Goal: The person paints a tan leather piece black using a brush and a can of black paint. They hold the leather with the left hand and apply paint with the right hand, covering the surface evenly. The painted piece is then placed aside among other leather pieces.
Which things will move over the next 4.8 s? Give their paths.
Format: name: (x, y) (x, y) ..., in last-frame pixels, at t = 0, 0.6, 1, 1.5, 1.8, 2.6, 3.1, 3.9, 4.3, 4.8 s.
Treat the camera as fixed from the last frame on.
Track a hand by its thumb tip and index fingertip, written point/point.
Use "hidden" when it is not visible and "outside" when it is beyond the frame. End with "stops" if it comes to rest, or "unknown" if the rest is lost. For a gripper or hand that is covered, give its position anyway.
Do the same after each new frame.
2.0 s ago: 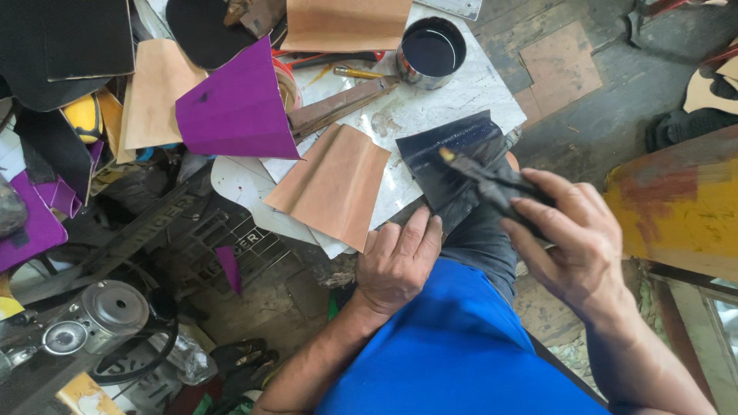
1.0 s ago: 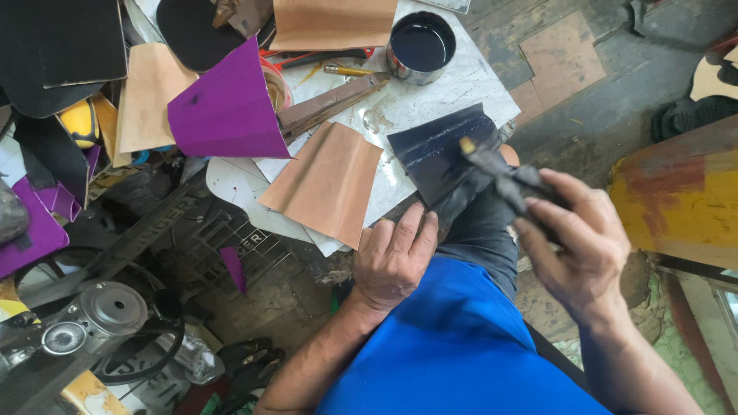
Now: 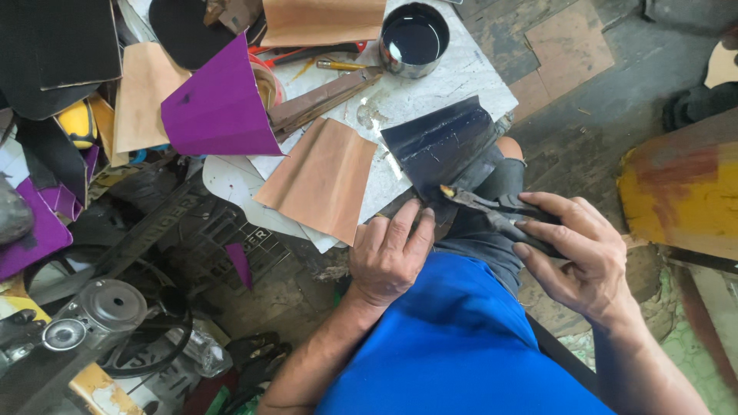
black-handled pliers gripping a paint sponge: (503, 212) (541, 172) (491, 183) (487, 160) (445, 168) (500, 148) (527, 153) (555, 157) (477, 213) (547, 170)
right hand: (512, 245)/(517, 228) (541, 205)/(556, 193) (497, 223)/(506, 213) (497, 202)/(511, 181) (457, 202)/(469, 186) (503, 181)/(514, 171) (537, 189)/(552, 177) (552, 196)/(566, 182) (489, 246)/(496, 234) (538, 212)/(553, 197)

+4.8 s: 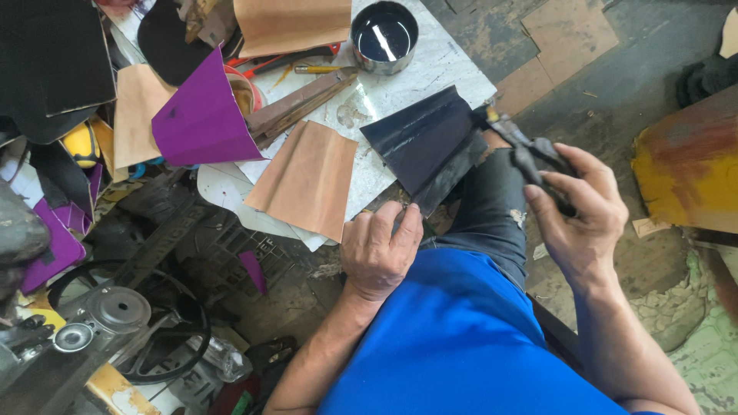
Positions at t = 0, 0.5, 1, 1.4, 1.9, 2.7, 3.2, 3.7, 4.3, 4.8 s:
black-handled pliers gripping a paint sponge: (529, 153) (498, 181) (486, 204) (486, 211) (482, 212) (488, 210) (547, 155) (525, 171) (542, 169) (488, 201)
left hand: (413, 207)/(415, 206) (413, 206)/(417, 208) (424, 235)/(438, 231) (422, 223)/(439, 231) (415, 222)/(433, 229) (425, 220)/(438, 222) (425, 219)/(435, 233) (425, 219)/(435, 232) (426, 220)/(437, 232) (424, 218)/(435, 222)
right hand: (524, 196)/(539, 180) (500, 222)/(510, 208) (503, 236)/(509, 221) (503, 240)/(509, 224) (496, 240)/(504, 222) (499, 238)/(507, 224) (554, 186)/(561, 172) (531, 210)/(540, 194) (551, 208)/(555, 193) (499, 227)/(504, 213)

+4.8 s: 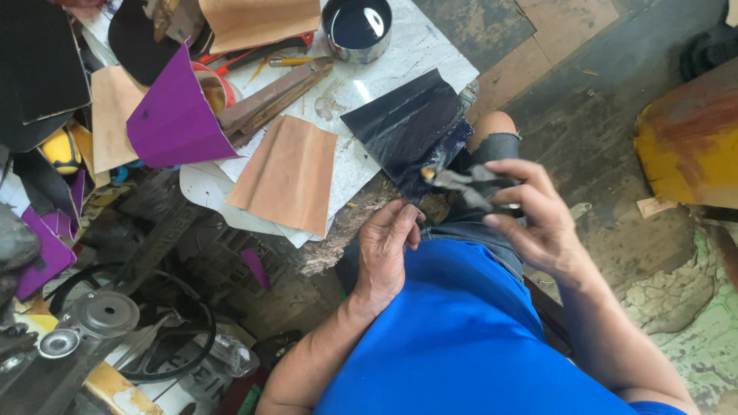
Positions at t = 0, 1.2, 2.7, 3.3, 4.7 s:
black-handled pliers gripping a paint sponge: (474, 188) (525, 134) (525, 144) (477, 178) (438, 181)
right hand: (487, 214)/(491, 199) (529, 172)/(539, 159) (543, 165)/(552, 156) (499, 215)/(505, 196) (456, 215)/(464, 199)

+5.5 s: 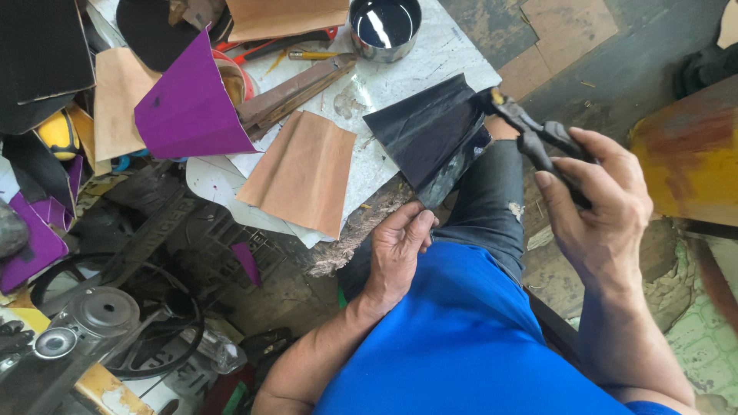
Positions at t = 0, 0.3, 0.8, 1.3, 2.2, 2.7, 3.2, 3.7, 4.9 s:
black-handled pliers gripping a paint sponge: (537, 138) (469, 168) (487, 148) (509, 129) (480, 118) (534, 91) (428, 140) (508, 114) (475, 103)
right hand: (539, 178)/(551, 163) (487, 202)/(497, 184) (495, 191)/(506, 173) (526, 162)/(539, 145) (484, 148)/(493, 130) (537, 123)/(555, 106) (443, 181)/(450, 162) (515, 155)/(524, 137) (495, 139)/(508, 113)

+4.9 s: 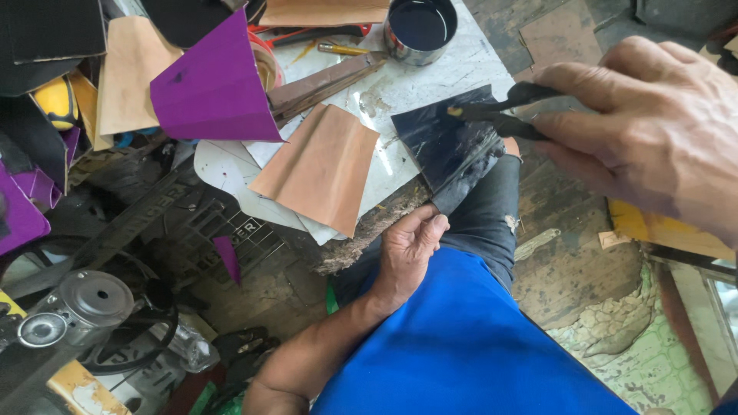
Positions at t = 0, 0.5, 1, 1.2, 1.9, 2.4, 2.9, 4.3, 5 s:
black-handled pliers gripping a paint sponge: (514, 114) (592, 90) (512, 138) (543, 126) (554, 144) (557, 165) (550, 194) (492, 182) (511, 201)
left hand: (442, 220)/(449, 228) (440, 221)/(450, 229) (440, 221)/(449, 227) (441, 221)/(451, 227) (445, 222)/(451, 231) (444, 220)/(452, 231) (441, 220)/(448, 225) (432, 222)/(439, 216) (441, 216)/(449, 220)
right hand: (532, 151)/(545, 127) (604, 137)/(608, 112) (526, 177)/(526, 146) (557, 170)/(562, 141) (566, 178)/(580, 153) (570, 199)/(579, 182) (565, 227)/(567, 213) (502, 217)/(510, 204) (516, 232)/(521, 217)

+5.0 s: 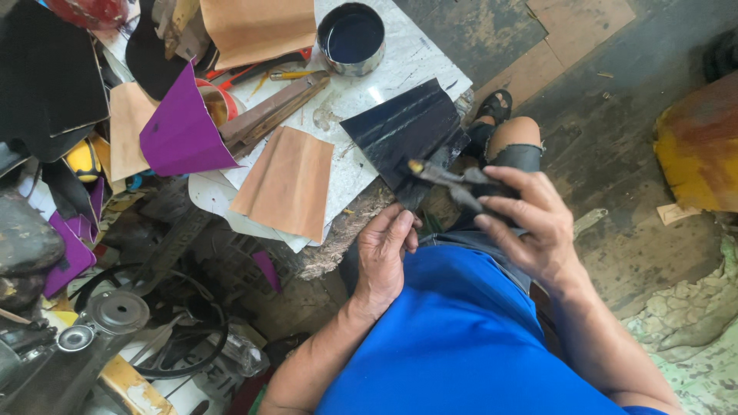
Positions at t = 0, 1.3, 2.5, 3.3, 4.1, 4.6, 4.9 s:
black-painted leather piece: (406, 137) (411, 126) (403, 145) (416, 138) outside outside hidden
black-handled pliers gripping a paint sponge: (465, 188) (518, 87) hidden (514, 129) (503, 96) (506, 76) (502, 78)
left hand: (407, 211)/(418, 214) (416, 198)/(421, 194) (416, 197)/(393, 190) (395, 171)/(400, 147) outside outside unknown
right hand: (476, 218)/(476, 203) (541, 89)/(522, 110) (498, 79)/(492, 90) (503, 77)/(494, 93) (513, 76)/(501, 95) (525, 77)/(507, 90) (519, 74)/(503, 89)

